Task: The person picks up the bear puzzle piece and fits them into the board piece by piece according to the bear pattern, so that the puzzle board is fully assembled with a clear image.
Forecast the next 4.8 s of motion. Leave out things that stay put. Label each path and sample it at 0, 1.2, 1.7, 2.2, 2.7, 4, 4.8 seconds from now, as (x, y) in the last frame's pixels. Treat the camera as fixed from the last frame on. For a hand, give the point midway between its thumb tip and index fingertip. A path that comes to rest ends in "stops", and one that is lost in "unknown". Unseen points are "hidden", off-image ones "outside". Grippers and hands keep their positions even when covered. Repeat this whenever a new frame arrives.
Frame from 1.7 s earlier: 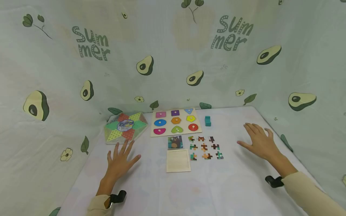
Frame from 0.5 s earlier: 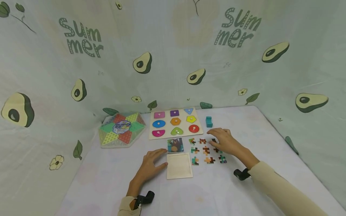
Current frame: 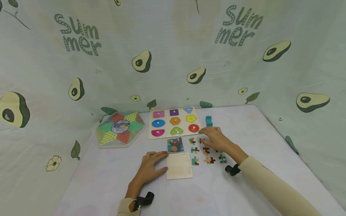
green and brown corner puzzle piece: (192, 141) (192, 141) (192, 141) (191, 140) (192, 142) (183, 153) (178, 157)
right hand: (201, 139) (193, 143) (194, 142) (194, 143) (193, 147) (185, 157) (180, 162)

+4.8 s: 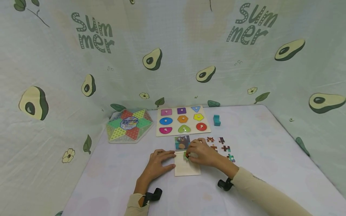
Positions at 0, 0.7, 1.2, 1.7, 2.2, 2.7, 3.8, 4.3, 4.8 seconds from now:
green and brown corner puzzle piece: (187, 154) (183, 157) (182, 156) (181, 156) stops
right hand: (189, 159) (185, 161) (184, 161) (182, 160) (181, 159) (180, 159) (196, 150) (205, 146) (212, 142)

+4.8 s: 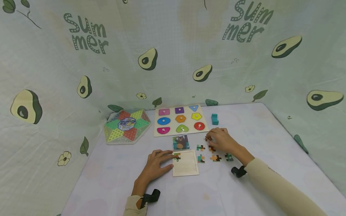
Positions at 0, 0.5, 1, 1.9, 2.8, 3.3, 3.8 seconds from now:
bear face puzzle piece: (208, 138) (208, 138) (208, 138) (208, 138) (205, 143) (202, 145) (199, 147)
right hand: (209, 142) (211, 140) (210, 141) (211, 141) (208, 145) (205, 148) (201, 151)

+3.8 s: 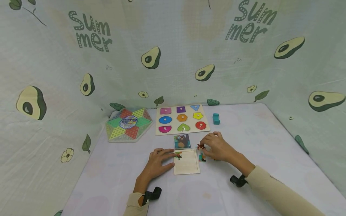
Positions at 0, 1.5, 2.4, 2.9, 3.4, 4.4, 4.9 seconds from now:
bear face puzzle piece: (201, 146) (194, 150) (189, 152) (187, 153) stops
right hand: (203, 150) (196, 154) (191, 156) (188, 157) (187, 157) (187, 158) (200, 149)

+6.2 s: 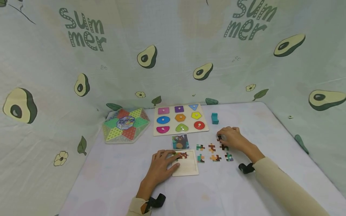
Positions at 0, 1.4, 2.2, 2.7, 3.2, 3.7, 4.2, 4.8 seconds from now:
dark purple corner puzzle piece: (219, 137) (214, 138) (208, 143) (206, 145) (202, 147) (199, 150) (196, 151) (192, 153)
right hand: (221, 139) (216, 139) (210, 145) (208, 147) (204, 150) (200, 152) (197, 154) (193, 156)

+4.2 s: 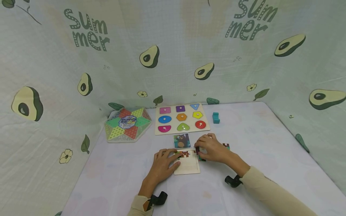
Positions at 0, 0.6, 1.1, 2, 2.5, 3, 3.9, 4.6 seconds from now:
dark purple corner puzzle piece: (197, 149) (194, 151) stops
right hand: (198, 153) (195, 154) (194, 156) (193, 157) (202, 149) stops

